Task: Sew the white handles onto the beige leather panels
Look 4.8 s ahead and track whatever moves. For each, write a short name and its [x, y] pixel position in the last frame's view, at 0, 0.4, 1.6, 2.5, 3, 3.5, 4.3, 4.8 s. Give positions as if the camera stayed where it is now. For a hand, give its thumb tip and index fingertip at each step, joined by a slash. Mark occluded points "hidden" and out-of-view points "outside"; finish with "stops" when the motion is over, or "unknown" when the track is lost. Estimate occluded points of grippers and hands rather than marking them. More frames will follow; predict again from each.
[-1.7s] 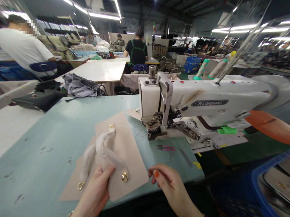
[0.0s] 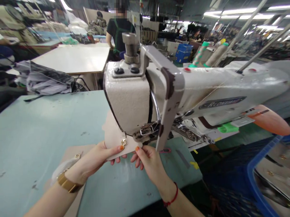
beige leather panel with white handle: [119, 137] [116, 136] [111, 135] [120, 165] [121, 159] [121, 159] [121, 159] [118, 161]
beige leather panel with white handle: [117, 116] [117, 116] [117, 116] [117, 116] [117, 116] [103, 113] hidden hidden
pink thread snips: [165, 151] [165, 151] [165, 151] [165, 151] [158, 151] [168, 157] [167, 160] [167, 158]
left hand: [124, 148]/[123, 153] [124, 147]/[123, 155] [123, 147]/[118, 160] [144, 158]/[149, 172] [112, 132]/[113, 135] [108, 112]/[112, 115] unknown
right hand: [137, 147]/[134, 157] [137, 145]/[131, 157] [134, 140]/[128, 154] [141, 143]/[147, 156] [164, 153]/[161, 148] [167, 160]/[166, 155] [168, 163]/[165, 166] [151, 150]/[148, 157]

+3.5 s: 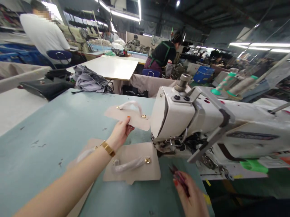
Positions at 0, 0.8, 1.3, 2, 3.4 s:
beige leather panel with white handle: [132, 163] [132, 163] [130, 165] [125, 167] [123, 158]
right hand: [178, 180]/[176, 174] [178, 184]/[173, 187] [164, 164]/[158, 171] [155, 163]/[159, 178] [155, 163]/[147, 172]

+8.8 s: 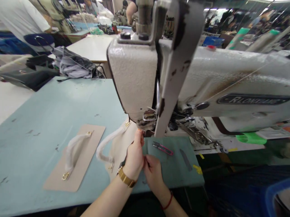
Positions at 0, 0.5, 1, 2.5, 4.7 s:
beige leather panel with white handle: [121, 148] [119, 149] [129, 165] [134, 173] [134, 152]
right hand: [144, 158]/[141, 166] [135, 133]/[129, 137] [140, 139]/[146, 151] [143, 156]/[146, 168] [145, 132]/[148, 144]

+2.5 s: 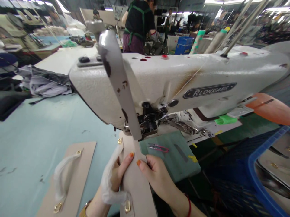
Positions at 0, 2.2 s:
beige leather panel with white handle: [132, 180] [129, 158]
left hand: [132, 152]/[133, 154] [128, 133]/[130, 133]
right hand: [138, 160]/[143, 171] [136, 137]/[141, 148]

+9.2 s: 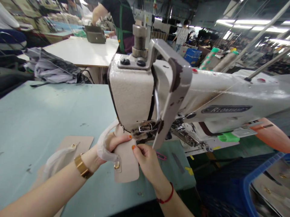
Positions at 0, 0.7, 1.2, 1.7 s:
beige leather panel with white handle: [126, 154] [127, 153] [130, 154] [130, 149]
right hand: [134, 147]/[137, 158] [134, 143]/[138, 154] [138, 145]/[141, 155] [145, 141]/[151, 151]

